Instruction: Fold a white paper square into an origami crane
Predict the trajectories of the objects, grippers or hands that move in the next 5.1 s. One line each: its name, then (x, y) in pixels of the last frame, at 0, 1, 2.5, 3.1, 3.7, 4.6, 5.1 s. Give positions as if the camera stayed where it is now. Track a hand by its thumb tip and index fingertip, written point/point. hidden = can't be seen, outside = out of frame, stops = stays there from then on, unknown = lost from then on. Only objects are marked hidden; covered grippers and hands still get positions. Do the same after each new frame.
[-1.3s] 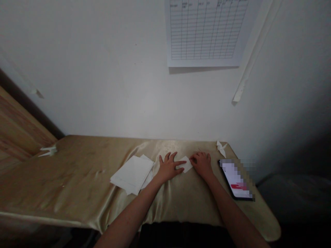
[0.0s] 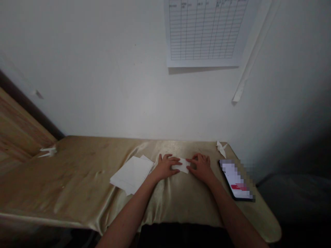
left hand: (179, 173)/(182, 165) (178, 170)/(178, 166) (179, 164)/(180, 163) stops

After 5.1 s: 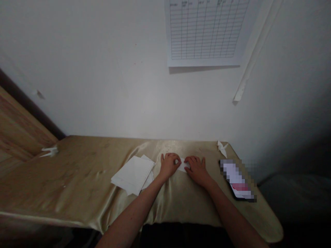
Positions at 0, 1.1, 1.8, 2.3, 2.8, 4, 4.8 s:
left hand: (180, 162)/(181, 162) (182, 167)/(183, 162) (179, 162)/(182, 163) (179, 163)/(182, 163) (183, 167)/(182, 164) stops

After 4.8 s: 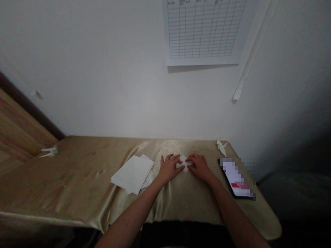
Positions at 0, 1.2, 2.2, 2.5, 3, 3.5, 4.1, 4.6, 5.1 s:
left hand: (184, 168)/(182, 164) (185, 174)/(182, 164) (183, 169)/(181, 161) (181, 165)/(182, 161) (180, 161)/(181, 160) (179, 160)/(181, 159) (181, 167)/(181, 160) (184, 173)/(181, 160) (184, 170)/(180, 162)

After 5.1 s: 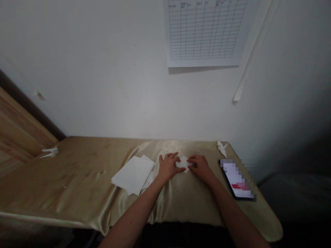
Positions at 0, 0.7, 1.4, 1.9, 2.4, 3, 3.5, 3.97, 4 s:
small folded white paper: (184, 164) (185, 164) (185, 168) (188, 162) (190, 159) (190, 162) (187, 166) stops
left hand: (185, 170)/(181, 162) (183, 168)/(180, 163) (183, 169)/(184, 160) (183, 165)/(182, 153) (182, 164)/(182, 153) (186, 168)/(188, 166) (184, 167)/(184, 161) stops
right hand: (190, 166)/(187, 162) (190, 165)/(188, 160) (190, 166)/(186, 161) (193, 160)/(193, 158) (191, 163)/(191, 163) (197, 163)/(190, 157) (194, 162)/(192, 162) (197, 166)/(189, 165) (197, 166)/(189, 165)

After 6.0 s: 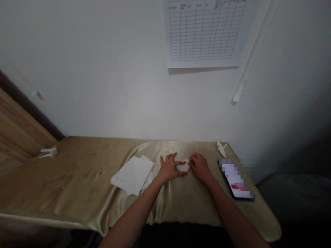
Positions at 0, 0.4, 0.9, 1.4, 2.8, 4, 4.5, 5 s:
right hand: (189, 162)/(190, 163) (189, 162)/(190, 163) (189, 162)/(190, 163) (189, 162)/(190, 162) (189, 162)/(190, 161) (191, 163)/(191, 163) (188, 171)/(190, 163) (188, 169)/(190, 164)

